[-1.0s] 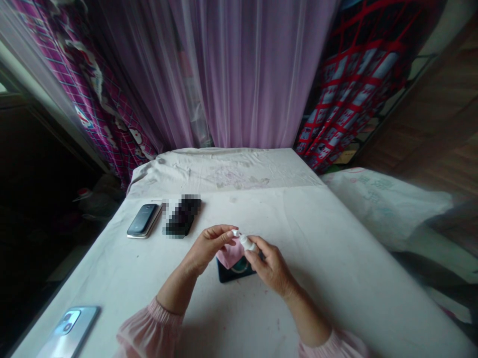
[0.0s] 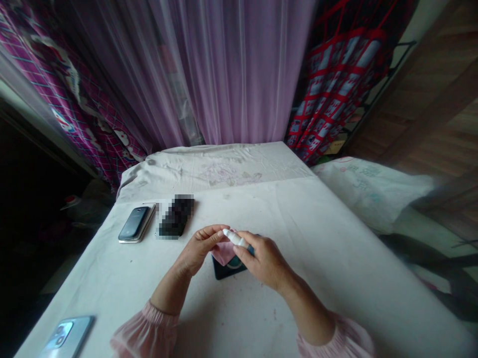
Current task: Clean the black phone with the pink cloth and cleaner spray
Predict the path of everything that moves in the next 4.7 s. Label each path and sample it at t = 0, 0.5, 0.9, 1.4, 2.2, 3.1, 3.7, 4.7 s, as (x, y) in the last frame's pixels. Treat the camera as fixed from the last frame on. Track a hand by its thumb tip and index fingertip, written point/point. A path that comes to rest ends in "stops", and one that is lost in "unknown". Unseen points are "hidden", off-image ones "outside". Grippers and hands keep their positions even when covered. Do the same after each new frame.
pink cloth: (223, 254) (224, 254) (223, 254) (223, 249) (232, 251) (227, 242) (235, 236) (237, 238)
small white spray bottle: (239, 242) (239, 242) (240, 242) (238, 238) (251, 242) (267, 252) (260, 234) (260, 227)
left hand: (226, 233)/(229, 230) (225, 234)/(228, 230) (227, 236)/(229, 233) (227, 234)/(229, 227) (245, 230)/(240, 234) (220, 244)/(218, 243) (239, 229)/(240, 226) (233, 244)/(242, 231)
right hand: (236, 246)/(229, 235) (236, 246)/(229, 233) (236, 247)/(228, 236) (238, 242)/(231, 237) (246, 246)/(241, 226) (261, 239)/(257, 222) (257, 236)/(254, 220) (257, 230)/(251, 214)

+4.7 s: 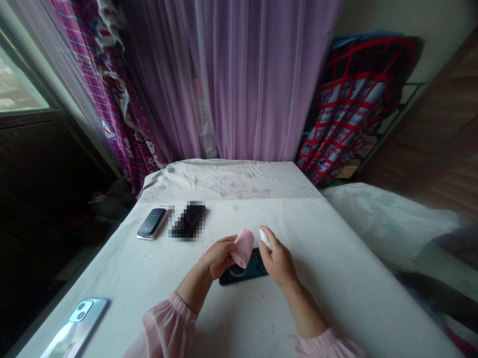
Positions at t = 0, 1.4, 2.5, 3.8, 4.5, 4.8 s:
pink cloth: (243, 248) (234, 247) (261, 259) (255, 252) (264, 249) (250, 250)
small white spray bottle: (265, 240) (271, 219) stops
left hand: (239, 252)/(248, 241) (231, 247)/(237, 235) (257, 257)/(249, 248) (242, 281)/(235, 254) stops
right hand: (262, 243)/(258, 227) (271, 228)/(279, 217) (261, 252)/(262, 244) (257, 258)/(250, 252) (265, 254)/(258, 248) (252, 255)/(247, 251)

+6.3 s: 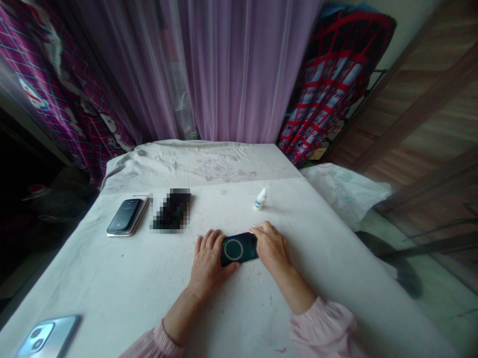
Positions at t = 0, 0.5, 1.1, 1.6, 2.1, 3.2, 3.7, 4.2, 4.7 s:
pink cloth: (254, 229) (258, 235) (254, 231) (258, 235) (262, 242) (242, 242) (237, 238) (254, 242) (219, 240)
left hand: (234, 262)/(226, 237) (235, 261)/(226, 237) (235, 260)/(226, 237) (233, 259)/(227, 236) (233, 259)/(227, 236) (234, 261)/(226, 237) (235, 260)/(227, 237) (223, 266)/(215, 241) (220, 265)/(216, 241)
right hand: (255, 233)/(248, 232) (258, 240)/(251, 235) (259, 236)/(252, 232) (261, 241)/(254, 237) (265, 247)/(258, 242) (245, 246)/(240, 242) (241, 243)/(236, 238) (256, 247)/(249, 242) (222, 242)/(218, 242)

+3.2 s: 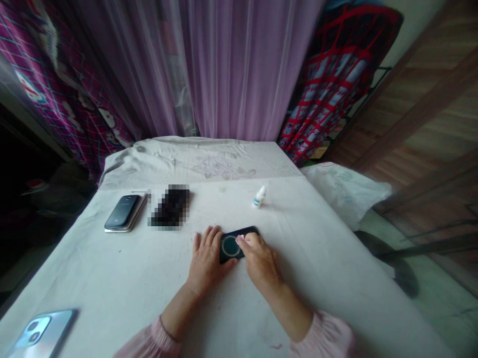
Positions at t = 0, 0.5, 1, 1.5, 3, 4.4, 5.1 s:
pink cloth: (240, 240) (235, 236) (252, 240) (217, 238) (233, 231) (244, 236) (240, 228)
black phone with ring design: (235, 245) (233, 246) (235, 244) (240, 244) (244, 257) (246, 263) (245, 258)
left hand: (232, 258)/(224, 234) (233, 258)/(225, 234) (220, 263)/(213, 238) (218, 262)/(214, 238) (222, 260)/(232, 246) (218, 247)/(224, 240) (265, 298)/(259, 262)
right hand: (243, 244)/(238, 239) (239, 241)/(234, 236) (253, 245)/(247, 239) (220, 239)/(216, 239) (237, 233)/(227, 233) (249, 239)/(238, 237) (246, 227)/(236, 230)

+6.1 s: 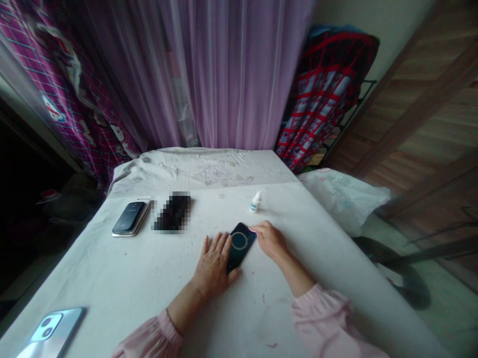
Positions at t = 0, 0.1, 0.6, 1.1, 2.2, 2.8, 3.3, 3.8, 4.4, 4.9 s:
pink cloth: (252, 230) (253, 228) (247, 223) (249, 227) (233, 223) (244, 217) (235, 219) (234, 221) (220, 229) (236, 224)
black phone with ring design: (236, 248) (235, 243) (229, 234) (230, 235) (227, 238) (226, 238) (224, 240) (227, 240) stops
left hand: (236, 269)/(232, 237) (232, 261)/(231, 232) (230, 250)/(223, 227) (229, 250)/(223, 227) (229, 252)/(223, 228) (218, 258)/(207, 238) (216, 258)/(210, 237) stops
right hand: (257, 231)/(247, 229) (259, 231)/(249, 228) (252, 226)/(243, 223) (253, 230)/(244, 226) (235, 226)/(232, 226) (245, 218)/(240, 220) (235, 220)/(232, 226) (236, 221)/(230, 221) (222, 232)/(217, 232) (239, 227)/(233, 226)

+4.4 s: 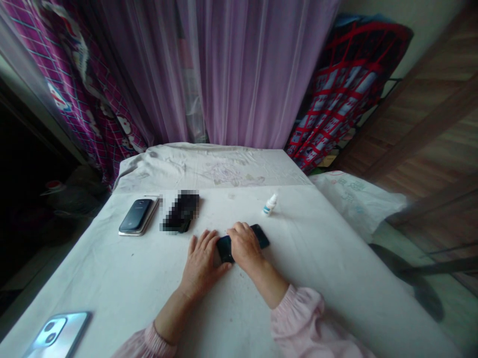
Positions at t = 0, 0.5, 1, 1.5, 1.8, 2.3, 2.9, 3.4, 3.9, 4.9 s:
pink cloth: (230, 231) (247, 226) (257, 224) (243, 233) (240, 234) (234, 236) (239, 234) (258, 232) (250, 234) (262, 228)
left hand: (228, 263)/(221, 238) (228, 262)/(222, 238) (228, 262)/(221, 238) (227, 262)/(218, 239) (227, 262)/(215, 231) (227, 263)/(221, 238) (228, 262)/(220, 238) (227, 261)/(221, 238) (233, 253)/(230, 229) unknown
right hand: (233, 234)/(227, 234) (250, 230)/(243, 228) (259, 228)/(251, 225) (243, 233)/(236, 233) (224, 237)/(218, 239) (239, 239)/(230, 237) (243, 239)/(234, 235) (264, 236)/(253, 232) (253, 239)/(245, 235) (265, 230)/(256, 227)

